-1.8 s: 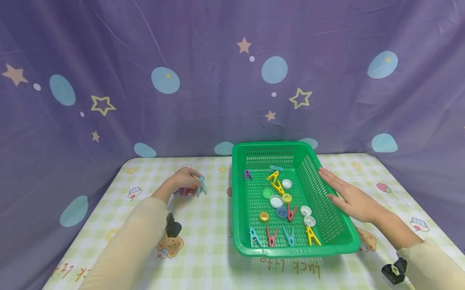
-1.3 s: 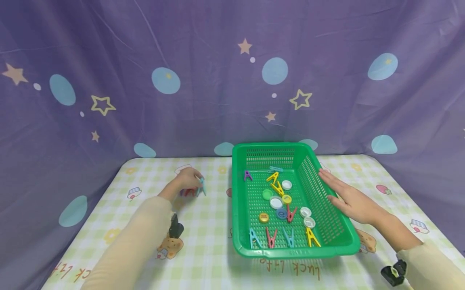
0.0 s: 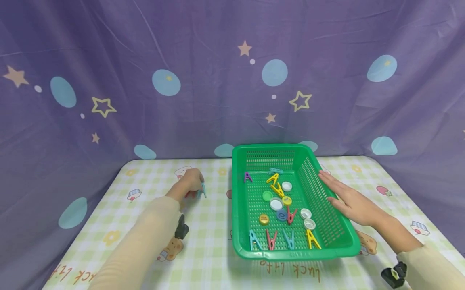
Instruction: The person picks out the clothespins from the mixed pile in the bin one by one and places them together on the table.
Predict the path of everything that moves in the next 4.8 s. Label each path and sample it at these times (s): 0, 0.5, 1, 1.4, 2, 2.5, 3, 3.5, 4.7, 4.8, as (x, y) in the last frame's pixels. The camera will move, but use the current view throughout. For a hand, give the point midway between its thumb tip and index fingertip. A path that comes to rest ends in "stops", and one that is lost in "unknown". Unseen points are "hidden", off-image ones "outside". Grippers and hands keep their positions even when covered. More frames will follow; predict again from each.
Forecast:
left hand: (197, 186) (199, 177) (209, 166) (222, 156) (258, 152) (274, 171) (277, 186) (272, 194) (276, 189) (274, 188)

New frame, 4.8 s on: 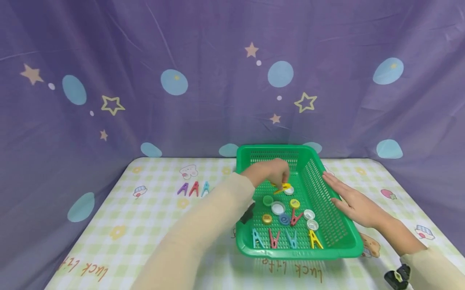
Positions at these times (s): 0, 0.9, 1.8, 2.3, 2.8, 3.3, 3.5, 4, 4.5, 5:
yellow clothespin: (283, 188) (270, 180) (251, 178) (244, 175) (234, 177) (227, 180) (224, 180) (218, 183) (219, 185) (219, 187)
left hand: (278, 188) (264, 179) (248, 177) (239, 175) (230, 176) (222, 178) (219, 179) (214, 181) (214, 183) (213, 186)

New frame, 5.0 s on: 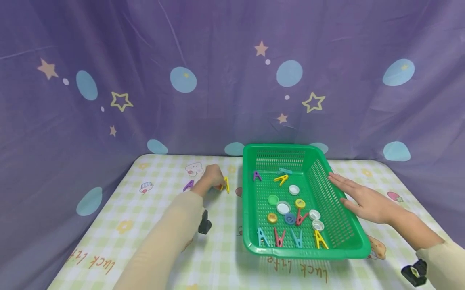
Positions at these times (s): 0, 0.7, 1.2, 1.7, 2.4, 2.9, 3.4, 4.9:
left hand: (218, 184) (216, 184) (218, 181) (232, 162) (259, 150) (275, 153) (276, 167) (280, 179)

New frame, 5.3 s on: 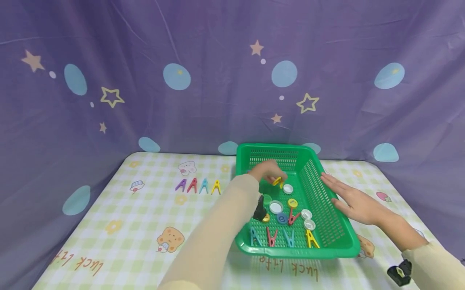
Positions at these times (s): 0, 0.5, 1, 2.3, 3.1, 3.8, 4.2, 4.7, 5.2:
yellow clothespin: (278, 182) (291, 183) (287, 182) (242, 181) (218, 193) (216, 202) stops
left hand: (276, 180) (288, 184) (283, 182) (237, 179) (213, 194) (210, 200) stops

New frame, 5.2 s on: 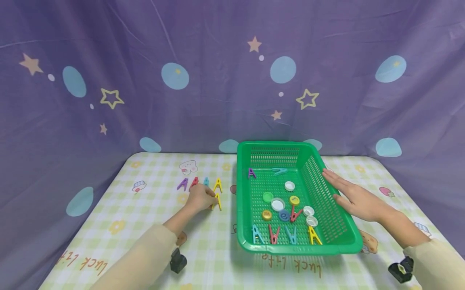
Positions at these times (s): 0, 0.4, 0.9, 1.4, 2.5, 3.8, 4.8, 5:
left hand: (211, 199) (209, 193) (210, 187) (215, 180) (239, 155) (271, 139) (283, 169) (283, 174)

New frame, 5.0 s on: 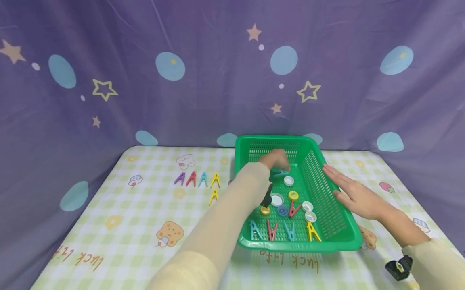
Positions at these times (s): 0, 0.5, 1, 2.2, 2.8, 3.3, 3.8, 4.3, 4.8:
light blue clothespin: (280, 172) (285, 175) (277, 172) (275, 180) (270, 180) (254, 178) (233, 180) (214, 182) (202, 193)
left hand: (283, 169) (279, 175) (272, 172) (271, 178) (264, 178) (248, 176) (227, 176) (207, 179) (199, 189)

